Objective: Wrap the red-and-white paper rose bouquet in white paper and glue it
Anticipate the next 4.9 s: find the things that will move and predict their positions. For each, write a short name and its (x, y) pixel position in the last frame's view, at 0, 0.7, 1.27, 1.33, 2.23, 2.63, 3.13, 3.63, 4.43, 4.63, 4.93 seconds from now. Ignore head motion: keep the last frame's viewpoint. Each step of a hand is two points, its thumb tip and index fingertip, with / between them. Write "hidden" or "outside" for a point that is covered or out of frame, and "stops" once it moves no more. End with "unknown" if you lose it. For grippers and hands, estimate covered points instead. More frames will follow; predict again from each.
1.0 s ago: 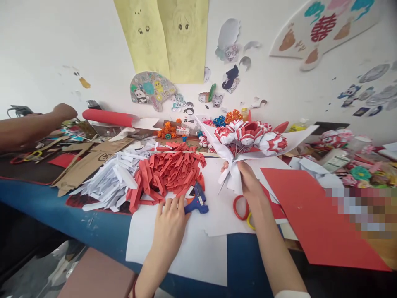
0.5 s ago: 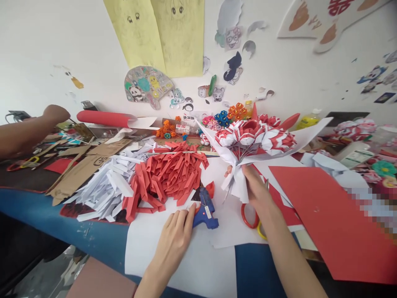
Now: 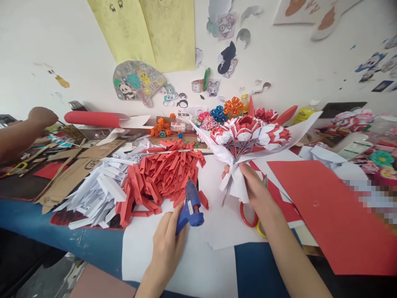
red-and-white paper rose bouquet in white wrapping: (248, 142) (247, 145) (235, 159) (235, 162) hidden hidden (238, 164) (241, 160) (255, 148) (258, 146) (267, 146)
blue hot glue gun: (191, 207) (161, 223) (182, 243) (184, 243) (200, 237) (202, 239) (166, 258) (180, 243) (199, 221) (200, 218) (206, 212)
left hand: (182, 220)/(182, 205) (170, 232)/(176, 231) (190, 247)/(193, 241) (193, 246)/(195, 246) (196, 243)/(198, 238) (192, 245)/(195, 233) (169, 252)/(171, 247) unknown
right hand: (239, 162)/(232, 165) (238, 165)/(231, 169) (229, 183)/(217, 184) (227, 185)/(216, 184) unknown

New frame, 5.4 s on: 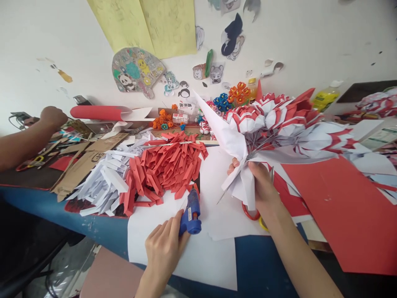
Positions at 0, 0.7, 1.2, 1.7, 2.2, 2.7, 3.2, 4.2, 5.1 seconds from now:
red-and-white paper rose bouquet in white wrapping: (273, 135) (273, 135) (299, 134) (284, 132) (273, 136) (267, 141) (260, 141) (250, 146) (248, 146)
blue hot glue gun: (192, 214) (192, 212) (209, 190) (209, 194) (204, 195) stops
left hand: (187, 222)/(184, 211) (188, 223)/(183, 211) (209, 200)/(201, 186) (209, 211)/(198, 186) (219, 179)/(219, 171) (237, 179)/(241, 170) (231, 174)/(231, 177) (235, 180)/(226, 182) (233, 175)/(232, 181)

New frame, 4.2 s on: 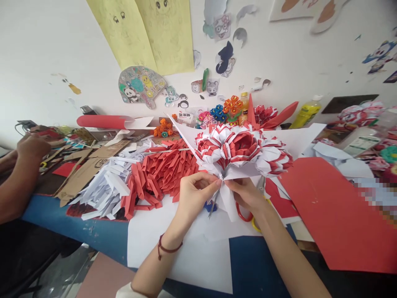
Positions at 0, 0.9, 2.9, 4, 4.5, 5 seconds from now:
red-and-white paper rose bouquet in white wrapping: (238, 152) (237, 152) (229, 87) stops
left hand: (226, 182)/(219, 184) (225, 177)/(224, 183) (212, 109)/(208, 111) stops

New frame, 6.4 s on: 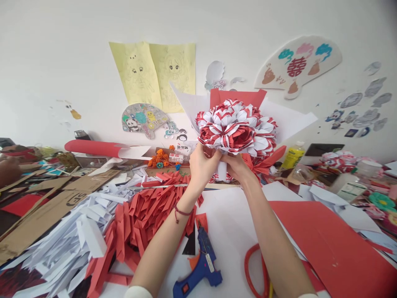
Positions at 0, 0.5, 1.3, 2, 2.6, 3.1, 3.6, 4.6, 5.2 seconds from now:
red-and-white paper rose bouquet in white wrapping: (234, 132) (235, 132) (228, 133) (233, 131) (233, 130) (233, 131) (223, 135) stops
right hand: (215, 156)/(213, 151) (215, 156)/(214, 152) (215, 153)/(215, 145) (221, 150)/(223, 149) (221, 148)/(223, 145) (221, 149)/(222, 146) (213, 157)/(212, 146) (210, 161)/(208, 150) (209, 158)/(208, 149)

